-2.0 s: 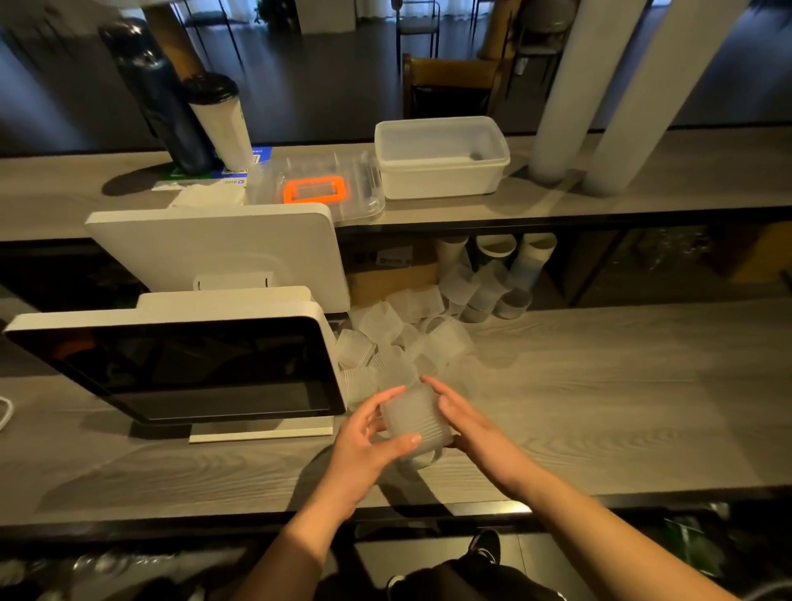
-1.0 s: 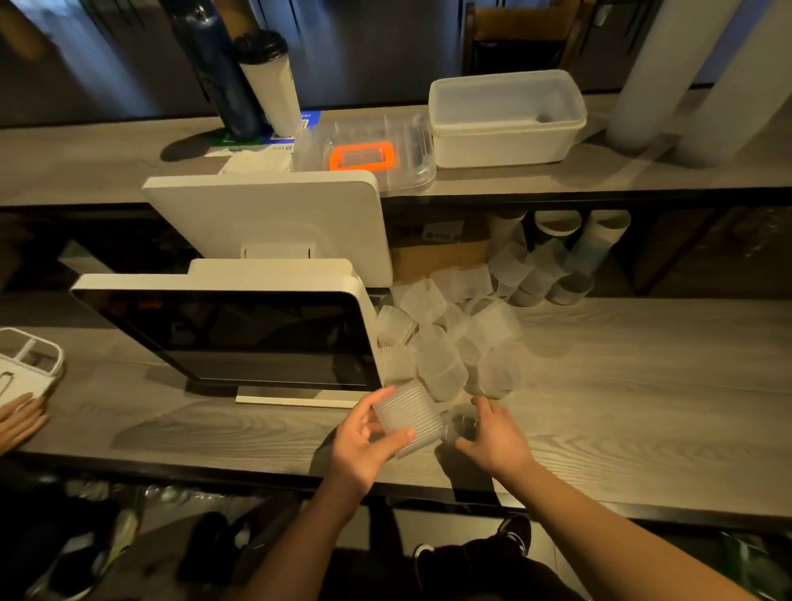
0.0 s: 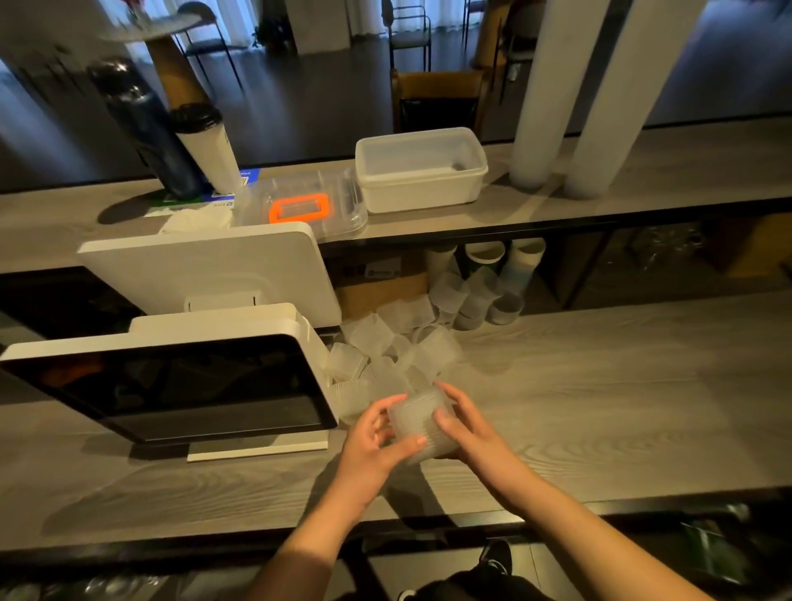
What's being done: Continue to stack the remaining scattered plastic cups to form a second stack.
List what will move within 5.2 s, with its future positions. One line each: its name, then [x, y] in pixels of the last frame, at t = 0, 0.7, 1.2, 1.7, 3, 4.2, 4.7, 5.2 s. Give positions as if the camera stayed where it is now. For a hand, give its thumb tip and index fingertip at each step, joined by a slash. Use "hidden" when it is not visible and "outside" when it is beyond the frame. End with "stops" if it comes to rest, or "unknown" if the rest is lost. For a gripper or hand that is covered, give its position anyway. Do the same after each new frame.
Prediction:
stack of ribbed translucent cups: [421, 425] [463, 406] [454, 394] [454, 375] [392, 371] [417, 352] [427, 348] [418, 360]
translucent plastic cup: hidden [371, 446] [385, 431] [406, 415] hidden hidden hidden hidden
translucent plastic cup: [438, 349] [438, 349] [438, 349] [438, 349] [447, 341] [469, 315] [456, 325] hidden
left hand: [429, 445]/[410, 398] [397, 468]/[344, 433] [401, 444]/[380, 422] [427, 429]/[401, 388] [394, 373]/[382, 354] [425, 353]/[398, 340] [436, 348]/[409, 331] [423, 365]/[397, 361]
right hand: [432, 413]/[430, 385] [460, 401]/[466, 376] [455, 389]/[456, 362] [456, 364]/[456, 342] [446, 359]/[450, 318] [477, 309]/[474, 292] [460, 327]/[449, 303] [451, 327]/[444, 327]

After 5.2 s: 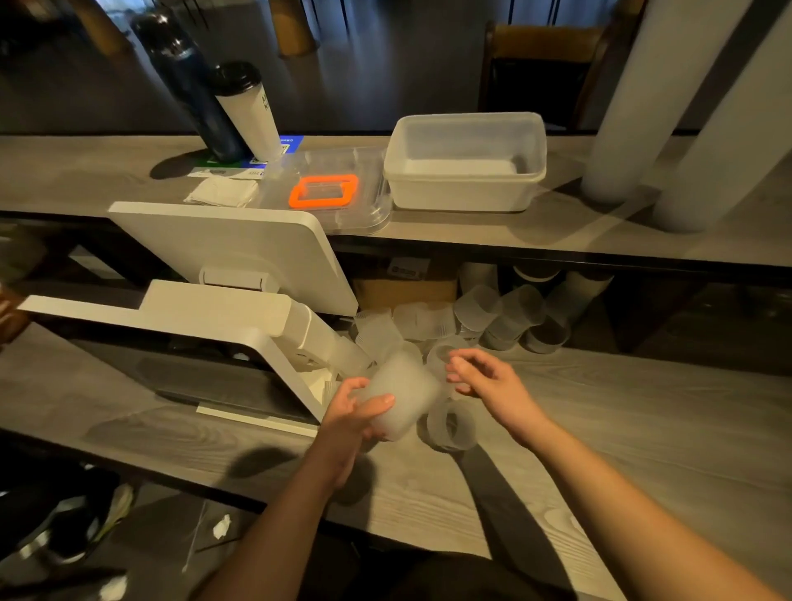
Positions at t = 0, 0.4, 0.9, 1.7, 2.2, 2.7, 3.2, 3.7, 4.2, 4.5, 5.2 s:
stack of ribbed translucent cups: [398, 393] [376, 392] [390, 382] [419, 390] [401, 389] [393, 386] [398, 390] [414, 401] [402, 403] [374, 395] [368, 396]
translucent plastic cup: [450, 424] [451, 420] [475, 399] [450, 371] hidden hidden hidden hidden hidden hidden hidden
translucent plastic cup: hidden hidden [458, 433] [458, 433] [458, 433] [450, 429] [471, 369] [463, 381] hidden hidden hidden
left hand: [394, 406]/[382, 384] [377, 404]/[365, 379] [394, 394]/[383, 367] [421, 407]/[413, 366] [400, 405]/[389, 369] [390, 398]/[380, 367] [398, 405]/[386, 369] [413, 427]/[404, 379] [401, 425]/[390, 383] [375, 407]/[358, 377] [364, 411]/[353, 381]
right hand: [449, 363]/[444, 358] [437, 444]/[457, 392] [471, 406]/[479, 367] [459, 369]/[448, 336] [454, 402]/[463, 375] [448, 458]/[450, 403] [477, 371]/[482, 338] [470, 384]/[462, 344] [445, 378]/[435, 360] [427, 416]/[428, 376] [429, 420]/[432, 382]

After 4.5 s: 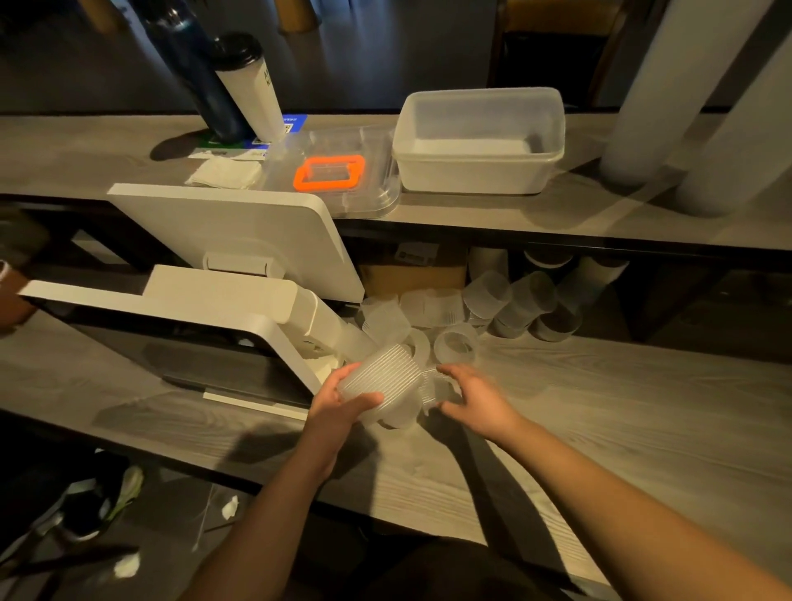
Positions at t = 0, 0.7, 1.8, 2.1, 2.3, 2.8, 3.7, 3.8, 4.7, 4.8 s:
stack of ribbed translucent cups: [382, 383] [376, 384] [417, 392] [426, 392] [421, 392] [394, 376] [394, 375] [401, 377] [432, 391] [429, 392]
translucent plastic cup: [436, 390] [439, 392] [465, 362] hidden hidden hidden hidden hidden hidden hidden
translucent plastic cup: [455, 347] [455, 347] [455, 347] [455, 347] [455, 347] [461, 349] [479, 363] [483, 357] [460, 379] hidden
left hand: [384, 395]/[365, 365] [372, 399]/[360, 369] [416, 417]/[406, 371] [421, 420]/[410, 372] [417, 416]/[404, 371] [389, 391]/[379, 359] [388, 393]/[381, 360] [395, 397]/[387, 361] [422, 415]/[416, 372] [420, 415]/[414, 375]
right hand: [435, 405]/[436, 364] [437, 408]/[440, 370] [469, 354]/[464, 333] [454, 365]/[440, 344] [457, 352]/[434, 343] [444, 361]/[480, 322] [477, 357]/[501, 340] [490, 346]/[503, 334] [468, 365]/[453, 346] [465, 361]/[450, 346]

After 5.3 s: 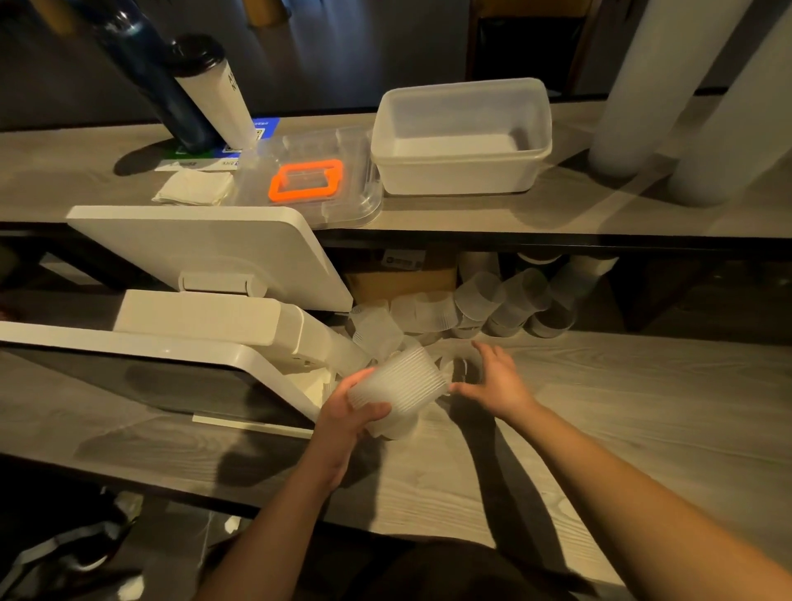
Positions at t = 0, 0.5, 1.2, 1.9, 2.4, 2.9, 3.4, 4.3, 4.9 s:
stack of ribbed translucent cups: [397, 388] [388, 381] [407, 385] [433, 402] [425, 382] [413, 357] [420, 357] [432, 383] [442, 389]
translucent plastic cup: [455, 372] [457, 374] [474, 350] [469, 383] hidden hidden hidden hidden hidden
translucent plastic cup: [479, 295] [479, 295] [479, 295] [479, 295] [479, 295] [477, 295] [494, 306] [521, 326] [477, 342]
left hand: [392, 407]/[380, 373] [381, 398]/[372, 367] [401, 408]/[387, 369] [422, 428]/[411, 383] [427, 401]/[414, 376] [409, 374]/[401, 360] [417, 375]/[410, 360] [436, 409]/[419, 377] [450, 425]/[423, 375]
right hand: [449, 385]/[472, 340] [453, 391]/[469, 350] [487, 342]/[480, 328] [471, 375]/[455, 349] [465, 331]/[454, 323] [475, 316]/[490, 286] [483, 325]/[484, 286] [512, 337]/[527, 303] [473, 352]/[476, 326]

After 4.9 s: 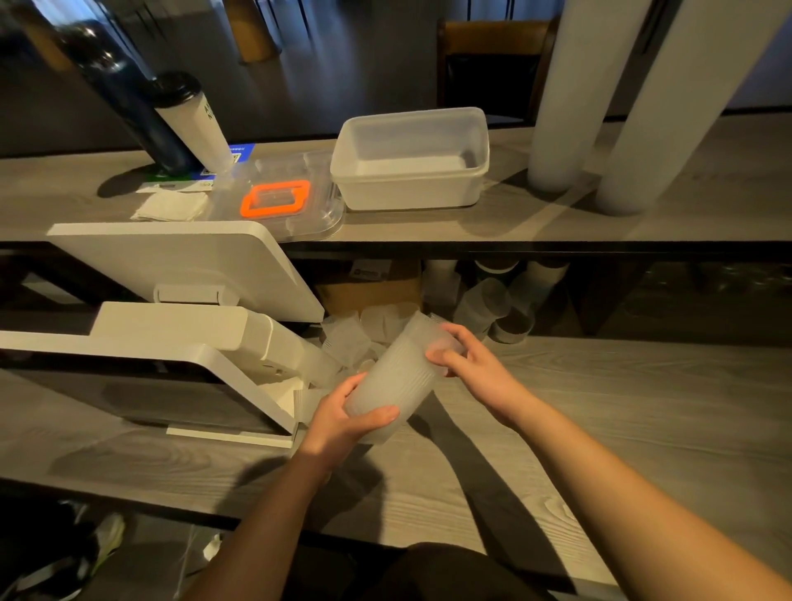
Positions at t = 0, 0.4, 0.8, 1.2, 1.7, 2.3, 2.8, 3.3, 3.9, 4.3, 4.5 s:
stack of ribbed translucent cups: [394, 384] [377, 376] [366, 363] [366, 357] [381, 364] [399, 378] [374, 377] [352, 360] [343, 348] [357, 357] [365, 365]
translucent plastic cup: [434, 332] [434, 332] [434, 332] [433, 343] [458, 332] [446, 343] hidden hidden hidden hidden hidden
translucent plastic cup: hidden hidden hidden hidden hidden hidden [431, 353] [423, 344] [417, 318] [450, 318] [455, 323]
left hand: [397, 415]/[380, 374] [378, 397]/[364, 371] [363, 382]/[352, 363] [363, 375]/[351, 358] [381, 387]/[365, 362] [400, 417]/[380, 366] [383, 398]/[354, 377] [356, 382]/[332, 365] [346, 372]/[325, 350] [359, 383]/[337, 357] [374, 391]/[345, 364]
right hand: [421, 350]/[430, 328] [427, 331]/[434, 321] [423, 349]/[448, 307] [426, 355]/[438, 320] [472, 314]/[475, 310] [437, 333]/[435, 309] [441, 328]/[434, 324] [404, 349]/[433, 313] [406, 316]/[429, 297] [455, 308]/[464, 303] [466, 306]/[465, 304]

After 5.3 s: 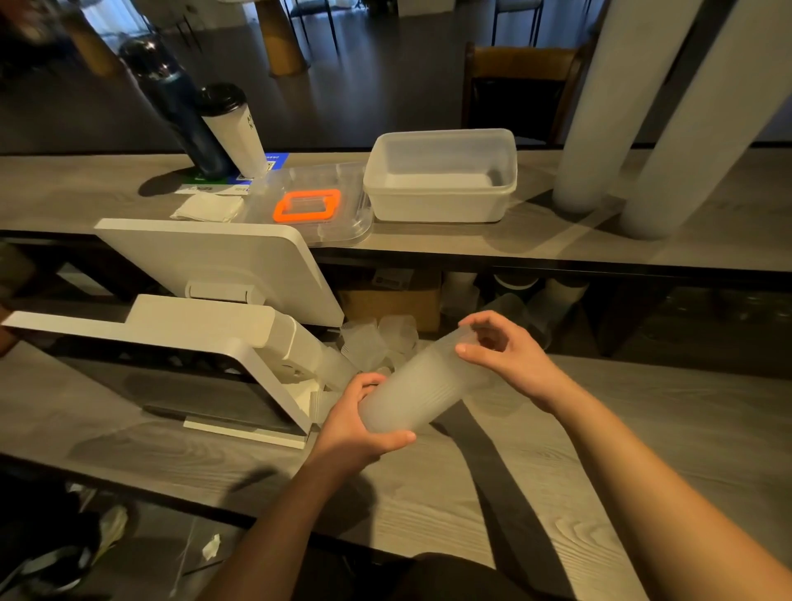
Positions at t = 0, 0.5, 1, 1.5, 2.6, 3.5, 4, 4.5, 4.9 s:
stack of ribbed translucent cups: [411, 390] [401, 382] [377, 363] [370, 348] [424, 387] [432, 370] [430, 354] [424, 356] [429, 366]
translucent plastic cup: [443, 365] [443, 365] [443, 365] [449, 376] [474, 347] hidden hidden hidden hidden
translucent plastic cup: [505, 312] [505, 312] [505, 312] [505, 312] [505, 312] [505, 312] [494, 324] [489, 347] [498, 350]
left hand: [417, 438]/[389, 381] [405, 420]/[375, 376] [373, 388]/[354, 365] [368, 362]/[364, 357] [424, 425]/[402, 369] [432, 402]/[408, 354] [429, 386]/[410, 342] [430, 389]/[403, 347] [430, 400]/[407, 355]
right hand: [455, 347]/[458, 327] [455, 323]/[435, 322] [437, 373]/[461, 337] [443, 394]/[455, 355] [480, 332]/[474, 319] [488, 320]/[479, 323] [500, 335]/[505, 323] [494, 362]/[496, 324] [494, 356]/[507, 320]

